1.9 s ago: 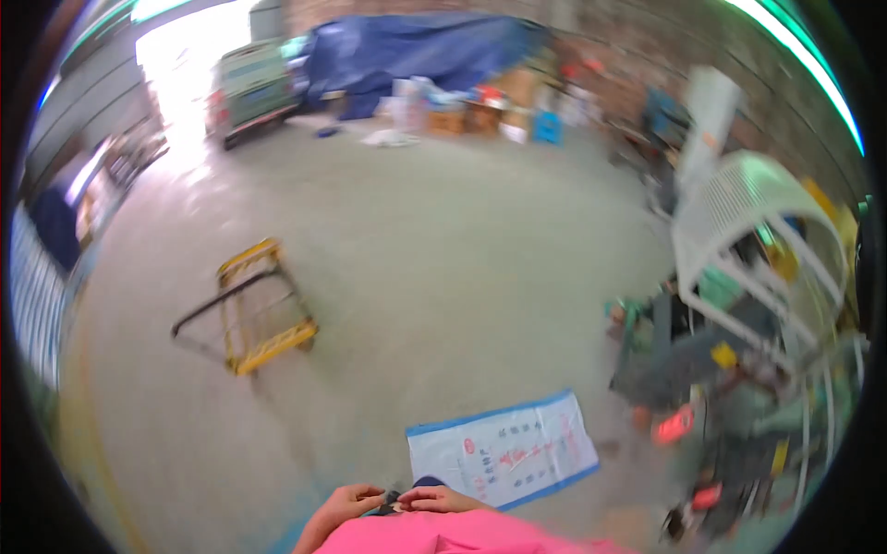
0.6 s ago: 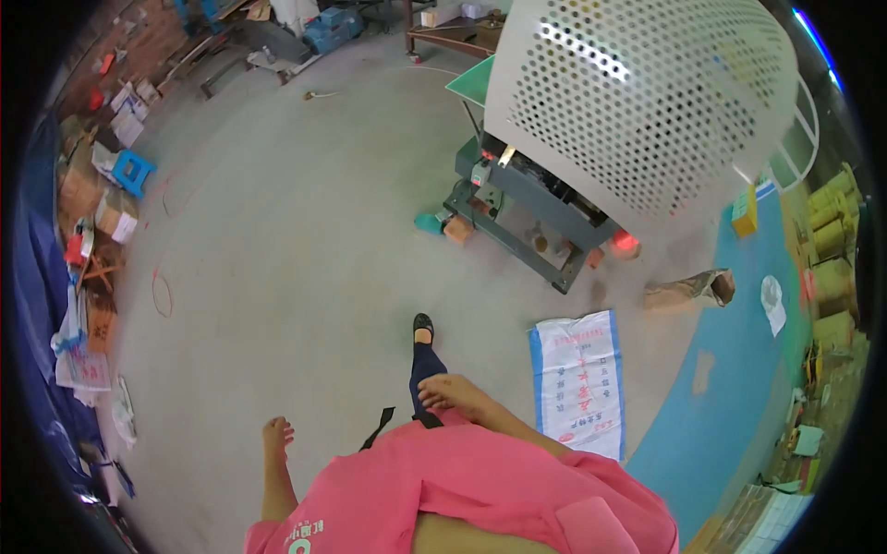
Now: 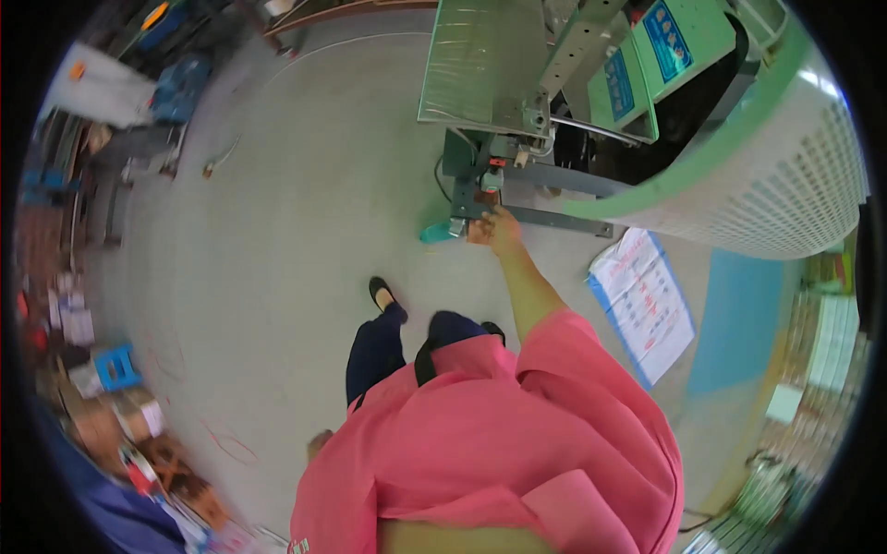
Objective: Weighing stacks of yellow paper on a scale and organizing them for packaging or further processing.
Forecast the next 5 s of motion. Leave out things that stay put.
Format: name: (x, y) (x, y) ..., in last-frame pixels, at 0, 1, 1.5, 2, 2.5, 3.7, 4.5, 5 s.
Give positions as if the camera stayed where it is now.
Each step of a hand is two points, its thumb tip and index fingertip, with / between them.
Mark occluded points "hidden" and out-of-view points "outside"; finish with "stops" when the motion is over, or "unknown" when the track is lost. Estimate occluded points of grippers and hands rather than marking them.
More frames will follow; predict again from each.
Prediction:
left hand: (318, 409)/(316, 411) (292, 180)/(297, 184) (303, 119)/(307, 123) (296, 101)/(298, 107) (303, 52)/(307, 58) outside outside outside
right hand: (489, 214)/(492, 205) (500, 200)/(498, 194) (451, 205)/(449, 202) (405, 234)/(402, 234) (393, 172)/(396, 186) outside outside outside

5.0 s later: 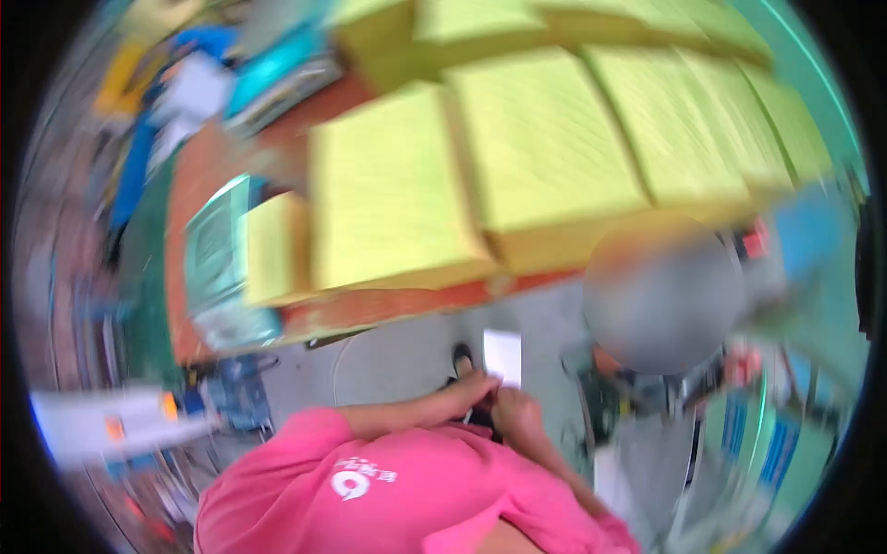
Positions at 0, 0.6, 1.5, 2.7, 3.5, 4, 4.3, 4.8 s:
stack of white paper: (503, 357) (243, 354) (232, 266) (215, 262) (218, 269) (209, 267) stops
small yellow paper stack: (276, 249) (276, 249) (276, 249) (276, 249) (277, 251) (260, 201) (224, 215) (224, 215)
left hand: (497, 384)/(502, 382) (245, 376)/(252, 360) (230, 309)/(216, 281) (215, 272)/(222, 265) (230, 279)/(230, 272) (239, 296)/(226, 267) (230, 295)/(226, 283) (232, 290)/(229, 289)
right hand: (493, 399)/(499, 399) (264, 369)/(254, 336) (250, 304)/(254, 275) (231, 298)/(218, 283) (303, 321)/(295, 310) (294, 248)/(292, 240) (246, 304)/(243, 292) (240, 290)/(241, 278)

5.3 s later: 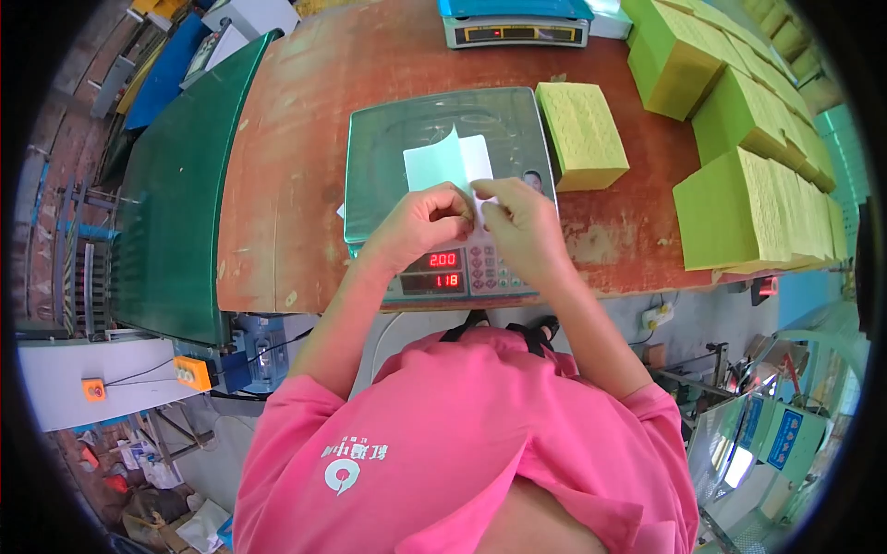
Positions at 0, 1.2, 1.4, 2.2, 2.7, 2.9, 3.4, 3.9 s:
stack of white paper: (448, 173) (452, 198) (453, 192) (415, 188) (450, 183) stops
white paper sheet: hidden (478, 200) (480, 193) (482, 157) (501, 162) (473, 150) (503, 149) (522, 161)
white paper sheet: hidden hidden hidden hidden hidden hidden (540, 166) (563, 177)
left hand: (466, 219)/(467, 222) (456, 205)/(444, 145) (461, 198)/(451, 139) (408, 182)/(397, 176) (447, 154)/(441, 154) (425, 162)/(423, 162) (531, 189)/(516, 148) (545, 188)/(539, 199)
right hand: (494, 204)/(482, 183) (477, 167)/(482, 141) (472, 145)/(479, 131) (527, 100)/(531, 104) (550, 103)/(544, 94) (508, 177)/(511, 146) (524, 186)/(520, 158) (555, 190)/(547, 169)

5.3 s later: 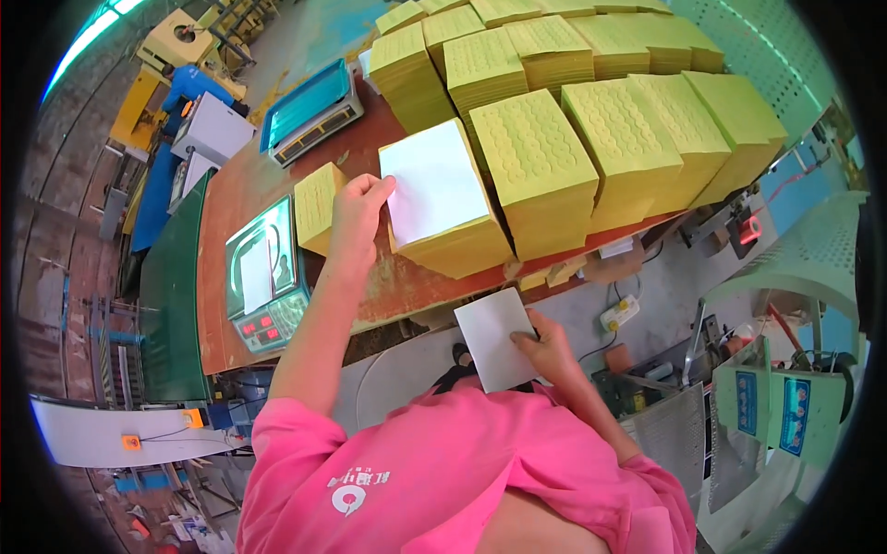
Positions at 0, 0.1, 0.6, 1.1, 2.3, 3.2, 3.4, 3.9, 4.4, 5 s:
tall yellow paper stack: (446, 215) (446, 215) (450, 212) (454, 244) (428, 258) (646, 477) (644, 478) (639, 476) (640, 477) (642, 485)
white paper sheet: (432, 181) (428, 183) (438, 183) (439, 225) (372, 217) hidden hidden hidden hidden hidden
white paper sheet: (499, 338) (500, 339) (522, 310) (501, 299) (497, 298) (646, 537) (643, 527) (645, 520) (648, 519) hidden
left hand: (392, 181)/(386, 197) (390, 183)/(383, 199) (421, 145)/(406, 123) (449, 183)/(443, 161) (378, 202)/(392, 185) (666, 446)/(685, 433) (669, 446)/(683, 434) (661, 430)/(657, 434) (658, 428)/(654, 429) (664, 442)/(656, 448)
right hand: (513, 337)/(512, 320) (516, 335)/(514, 319) (540, 314)/(533, 306) (525, 299)/(519, 293) (506, 308)/(507, 288) (650, 538)/(654, 521) (649, 525)/(653, 510) (648, 518)/(659, 511) (653, 517)/(669, 513) (661, 525)/(664, 511)

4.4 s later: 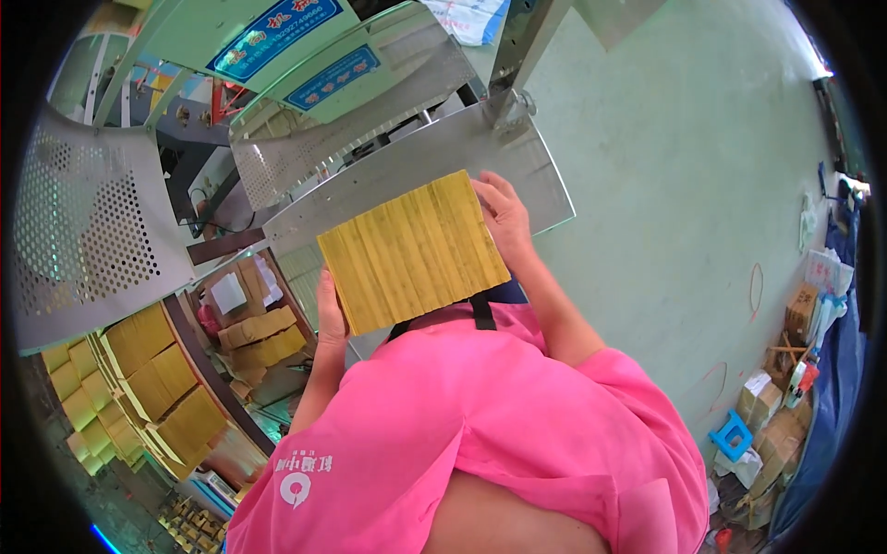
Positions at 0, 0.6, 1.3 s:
tall yellow paper stack: (412, 252) (413, 253) (403, 166)
left hand: (324, 273)/(344, 256) (331, 268)/(360, 253) (386, 229)/(339, 190)
right hand: (483, 204)/(475, 179) (480, 203)/(466, 194) (481, 140)/(470, 114)

